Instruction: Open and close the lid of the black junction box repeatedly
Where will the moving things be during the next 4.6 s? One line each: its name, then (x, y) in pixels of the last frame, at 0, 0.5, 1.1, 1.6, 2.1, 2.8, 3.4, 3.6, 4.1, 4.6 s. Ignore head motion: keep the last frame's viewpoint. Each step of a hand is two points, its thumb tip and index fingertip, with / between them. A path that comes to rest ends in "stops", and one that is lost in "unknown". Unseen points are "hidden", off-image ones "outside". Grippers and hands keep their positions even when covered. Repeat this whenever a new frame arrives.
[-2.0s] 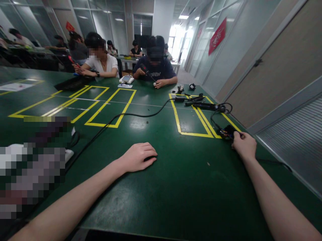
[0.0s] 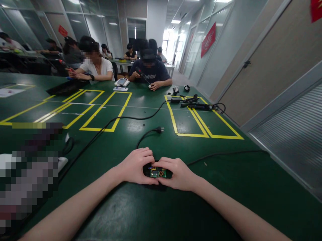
green circuit board with black power cord: (158, 173) (157, 167) (157, 163) (156, 161) (156, 162) (156, 164) (157, 165) (157, 171) (156, 166) (157, 165)
black junction box base: (156, 185) (156, 182) (157, 177) (157, 177) (157, 177) (157, 177) (157, 177) (157, 177) (156, 171) (157, 168)
left hand: (158, 183)/(149, 169) (158, 178)/(156, 156) (156, 166)/(153, 158) (151, 160)/(155, 155) (150, 161)/(154, 157) (146, 159)/(145, 155) (147, 153)/(135, 164) (148, 158)/(136, 169) (149, 156)/(140, 165) (152, 157)/(143, 166)
right hand: (156, 179)/(152, 169) (156, 171)/(154, 164) (160, 171)/(155, 159) (159, 165)/(155, 158) (157, 166)/(152, 151) (167, 163)/(161, 155) (168, 161)/(167, 163) (167, 167)/(167, 169) (165, 163)/(163, 162) (167, 163)/(166, 164)

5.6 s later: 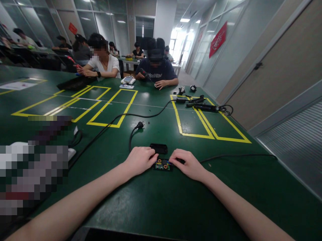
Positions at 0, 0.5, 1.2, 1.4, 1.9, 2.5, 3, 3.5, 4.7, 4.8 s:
black junction box lid: (159, 149) (159, 149) (163, 156) (163, 156) (163, 155) (164, 165) (163, 160) stops
left hand: (157, 155)/(150, 161) (151, 147)/(152, 143) (155, 151)/(159, 151) (155, 152)/(158, 151) (154, 150)/(159, 150) (162, 174)/(160, 162) (163, 166)/(160, 158) (164, 165)/(162, 158) (163, 166)/(159, 158) (163, 165)/(157, 160)
right hand: (169, 159)/(172, 165) (170, 157)/(165, 145) (170, 155)/(166, 153) (170, 155)/(165, 152) (169, 156)/(165, 152) (167, 176)/(166, 165) (165, 166)/(162, 158) (166, 165)/(162, 158) (166, 164)/(167, 161) (166, 164)/(165, 161)

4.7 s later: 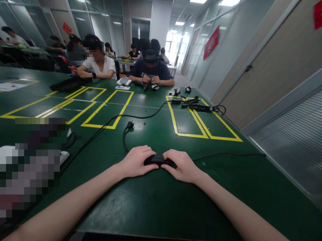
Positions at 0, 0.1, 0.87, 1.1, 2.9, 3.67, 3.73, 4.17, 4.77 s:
green circuit board with black power cord: hidden hidden hidden hidden (222, 136) (222, 135) (222, 135) (226, 136) (190, 138)
black junction box base: (157, 163) (159, 163) (163, 165) (167, 157) (219, 138) (219, 137) (219, 137) (217, 136) (184, 139)
black junction box lid: (157, 159) (159, 159) (163, 161) (167, 154) (225, 132) (226, 134) (226, 135) hidden hidden
left hand: (159, 166)/(155, 159) (158, 166)/(153, 161) (158, 167)/(159, 154) (156, 161)/(162, 146) (155, 166)/(160, 153) stops
right hand: (162, 165)/(162, 162) (162, 165)/(161, 161) (161, 170)/(158, 158) (166, 158)/(164, 152) (229, 136)/(229, 134) unknown

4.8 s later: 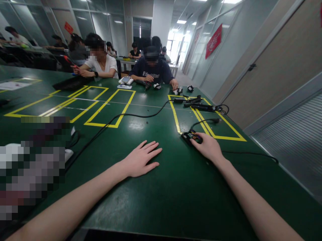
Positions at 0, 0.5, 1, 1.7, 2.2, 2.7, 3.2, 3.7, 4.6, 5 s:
green circuit board with black power cord: (193, 137) (163, 164) (163, 164) (161, 159) (159, 155) (158, 154) (159, 153) (159, 163) (160, 157) (160, 158)
black junction box base: (186, 139) (161, 177) (160, 183) (162, 170) (162, 167) (163, 167) (160, 164) (159, 166) (160, 160) (160, 161)
left hand: (159, 164)/(163, 150) (161, 175)/(166, 154) (161, 180)/(165, 155) (154, 157)/(157, 153) (152, 154)/(158, 148) (155, 160)/(157, 147) (152, 155)/(155, 147) (147, 159)/(143, 160) (149, 156)/(152, 157) (150, 157)/(149, 160)
right hand: (192, 140)/(193, 136) (164, 169)/(159, 160) (163, 172)/(158, 157) (168, 162)/(159, 154) (166, 160)/(159, 146) (166, 163)/(163, 150) (167, 155)/(164, 149) (170, 161)/(169, 162) (168, 165)/(172, 162) (168, 165)/(172, 162)

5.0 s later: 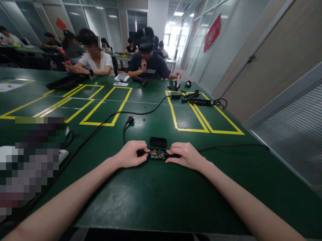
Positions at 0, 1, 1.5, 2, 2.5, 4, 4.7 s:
black junction box lid: (158, 142) (159, 142) (159, 144) (158, 145) (159, 147) (158, 152) (158, 154)
left hand: (147, 154)/(146, 157) (149, 148)/(149, 151) (149, 148)/(152, 149) (149, 147)/(152, 140) (149, 148)/(155, 145) (155, 156)/(155, 152) (158, 160)/(157, 153)
right hand: (165, 161)/(170, 158) (168, 150)/(165, 147) (168, 150)/(163, 142) (166, 150)/(164, 142) (166, 151)/(164, 147) (161, 158)/(159, 152) (161, 160)/(156, 153)

